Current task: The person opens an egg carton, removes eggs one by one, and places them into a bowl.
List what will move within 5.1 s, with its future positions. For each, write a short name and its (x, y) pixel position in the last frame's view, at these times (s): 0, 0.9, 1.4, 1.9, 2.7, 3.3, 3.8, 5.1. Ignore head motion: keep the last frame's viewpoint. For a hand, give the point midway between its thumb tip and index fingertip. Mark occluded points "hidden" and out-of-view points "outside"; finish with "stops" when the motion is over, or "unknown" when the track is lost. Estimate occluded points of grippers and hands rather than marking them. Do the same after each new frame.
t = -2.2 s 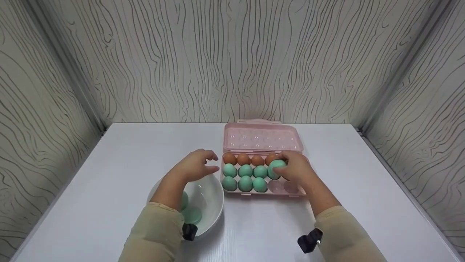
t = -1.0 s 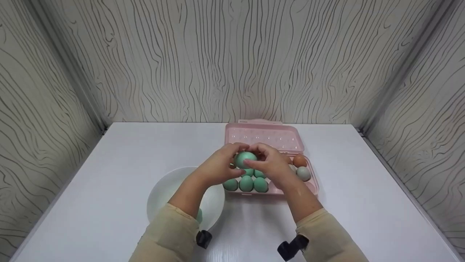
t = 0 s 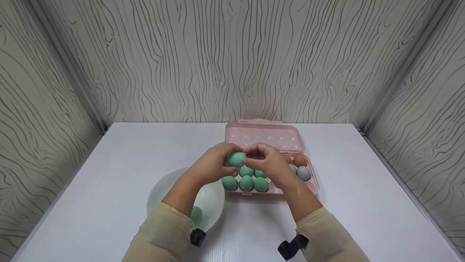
green egg: (235, 159) (210, 169) (205, 185) (205, 191) (199, 195) (197, 199) stops
left hand: (246, 167) (220, 179) (213, 192) (210, 198) (204, 198) (208, 192) (217, 184) (235, 170)
right hand: (249, 163) (258, 163) (261, 162) (261, 163) (261, 164) (261, 164) (262, 167) (262, 188)

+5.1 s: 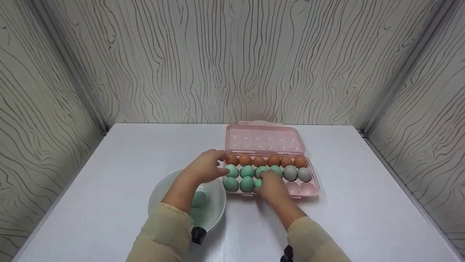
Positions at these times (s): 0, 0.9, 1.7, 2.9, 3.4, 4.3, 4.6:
green egg: (260, 184) (259, 170) (241, 158) (208, 164) (198, 178) (194, 190) (192, 193)
left hand: (236, 172) (238, 172) (249, 164) (217, 173) (206, 187) (200, 197) (199, 197)
right hand: (262, 189) (262, 173) (247, 161) (257, 163) (261, 162) stops

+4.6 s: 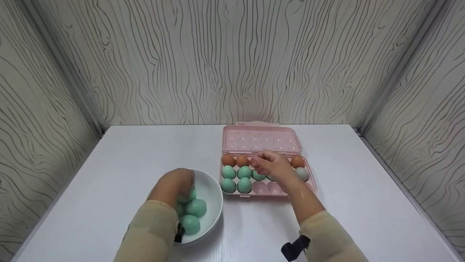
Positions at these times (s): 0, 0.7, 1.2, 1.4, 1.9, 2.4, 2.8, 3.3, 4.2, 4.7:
green egg: (244, 186) (244, 186) (244, 186) (244, 186) (244, 186) (244, 186) (243, 185) (243, 186) (247, 171) (239, 162)
left hand: (196, 199) (200, 192) (208, 183) (212, 174) (218, 167) (222, 168) (224, 169) (225, 171) (227, 171) (237, 171)
right hand: (257, 165) (258, 165) (257, 166) (257, 166) (254, 173) (245, 186) (246, 188) (248, 188) (252, 176) (246, 166)

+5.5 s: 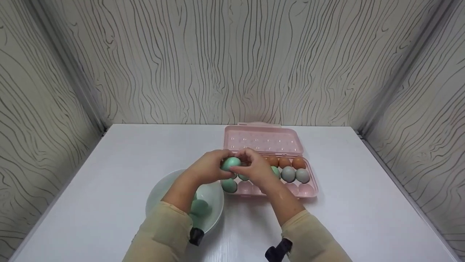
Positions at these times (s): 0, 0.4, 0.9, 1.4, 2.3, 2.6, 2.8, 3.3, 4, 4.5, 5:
green egg: (231, 164) (226, 165) (216, 166) (207, 174) (203, 192) stops
left hand: (242, 173) (238, 174) (226, 177) (216, 185) (208, 198) (205, 198) (205, 198) (208, 192) (217, 174) (220, 164) (222, 167)
right hand: (238, 168) (241, 166) (245, 165) (249, 166) (248, 167) (248, 168) (248, 168) (248, 167) (251, 165) (248, 169) (234, 183)

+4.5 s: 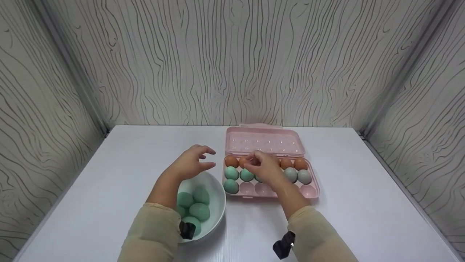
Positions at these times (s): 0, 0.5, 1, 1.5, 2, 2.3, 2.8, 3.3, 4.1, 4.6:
green egg: (231, 186) (231, 186) (230, 186) (230, 185) (237, 172) (243, 162) (250, 157) (246, 157) (227, 156) (206, 164)
left hand: (221, 165) (224, 168) (225, 170) (225, 171) (227, 170) (233, 164) (245, 160) (253, 162) (235, 160) (216, 169)
right hand: (250, 169) (235, 183) (233, 188) (235, 189) (242, 177) (250, 166) (257, 161) (255, 161) (260, 159) (265, 161)

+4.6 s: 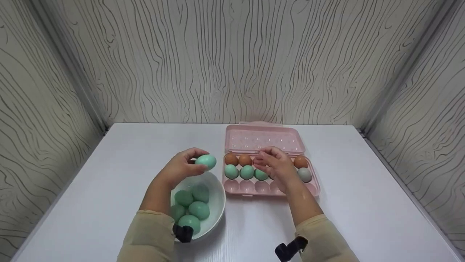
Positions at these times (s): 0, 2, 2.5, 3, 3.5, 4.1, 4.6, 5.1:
green egg: (206, 162) (206, 197) stops
left hand: (215, 167) (214, 197) (215, 190) (228, 163) (239, 156) (247, 163) stops
right hand: (265, 159) (270, 157) (271, 157) (281, 152) (301, 155) (304, 174) stops

